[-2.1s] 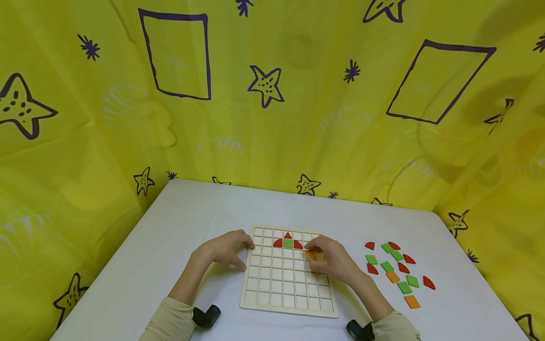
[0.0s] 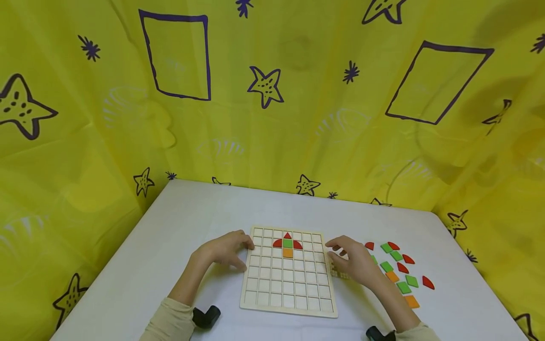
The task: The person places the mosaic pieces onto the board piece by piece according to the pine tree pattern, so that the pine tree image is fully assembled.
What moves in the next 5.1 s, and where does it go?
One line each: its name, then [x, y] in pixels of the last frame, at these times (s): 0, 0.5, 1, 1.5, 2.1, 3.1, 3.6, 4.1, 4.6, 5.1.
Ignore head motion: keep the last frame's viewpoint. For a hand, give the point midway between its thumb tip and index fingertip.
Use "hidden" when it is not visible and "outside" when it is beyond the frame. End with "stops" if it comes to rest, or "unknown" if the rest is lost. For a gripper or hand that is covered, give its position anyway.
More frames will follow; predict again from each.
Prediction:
green square tile: [374, 259] [374, 259] [374, 259] [374, 259] [371, 258] [321, 252] [303, 255] [298, 255] stops
right hand: [331, 252] [348, 254] [370, 261] [375, 263] [374, 264] [326, 256] [309, 259] [305, 258] [327, 258] [354, 260]

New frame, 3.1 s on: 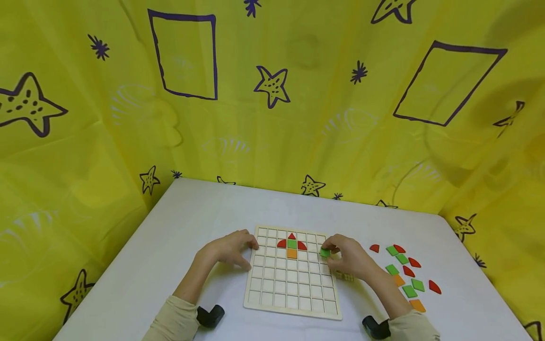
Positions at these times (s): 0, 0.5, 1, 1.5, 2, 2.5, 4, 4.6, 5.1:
green square tile: [325, 253] [307, 256] [303, 256] stops
green square tile: [392, 270] [392, 270] [392, 270] [392, 270] [392, 270] [392, 270] [372, 262] [336, 253] [308, 254]
right hand: [330, 257] [313, 260] [309, 259] [331, 260] [359, 263] [382, 270] [375, 265] [339, 256] [311, 257]

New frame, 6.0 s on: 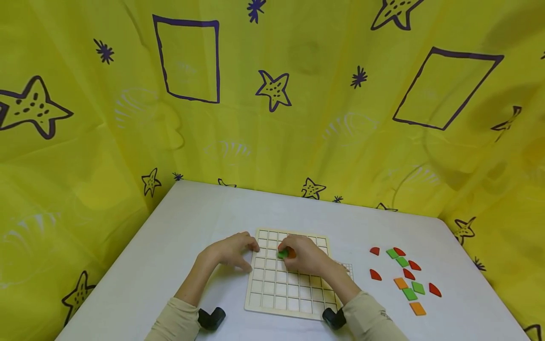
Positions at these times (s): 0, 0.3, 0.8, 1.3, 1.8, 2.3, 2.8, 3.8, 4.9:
red quarter-circle tile: [375, 275] [375, 275] [375, 275] [375, 275] [375, 275] [375, 275] [375, 275] [376, 275] [365, 264]
right hand: [285, 257] [283, 258] [284, 259] [284, 256] [287, 256] [315, 262] [338, 267] [372, 276] [363, 268]

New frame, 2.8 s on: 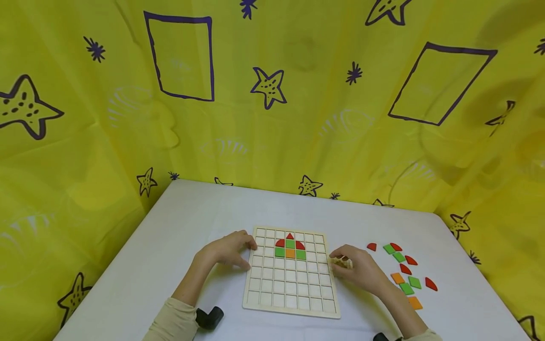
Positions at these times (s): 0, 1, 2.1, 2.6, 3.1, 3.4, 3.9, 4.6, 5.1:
red quarter-circle tile: [372, 271] [373, 271] [362, 261] [344, 253] [327, 250] [318, 253] [311, 254] stops
right hand: [335, 264] [369, 273] [360, 265] [345, 256] [326, 254] [317, 256] [311, 258] [327, 258] [346, 257]

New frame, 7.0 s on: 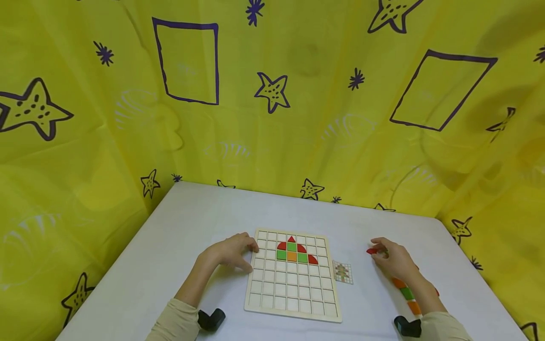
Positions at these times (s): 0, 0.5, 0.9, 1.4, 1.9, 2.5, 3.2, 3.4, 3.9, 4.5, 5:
red quarter-circle tile: [372, 251] [372, 254] [367, 254] [355, 254] [343, 252] [324, 248] [292, 250] [283, 254] [272, 255] stops
right hand: [377, 251] [376, 254] [372, 256] [361, 255] [347, 253] [328, 253] [296, 256] [288, 258] [276, 257] stops

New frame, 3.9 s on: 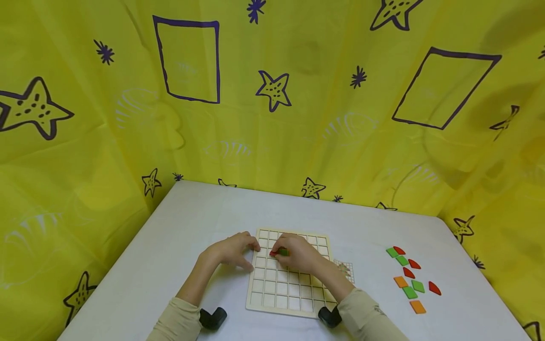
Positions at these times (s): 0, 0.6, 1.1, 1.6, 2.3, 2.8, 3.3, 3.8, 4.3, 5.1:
right hand: [277, 257] [275, 258] [278, 259] [286, 262] [308, 266] [328, 266] [349, 265] [367, 266] [385, 266] [409, 273]

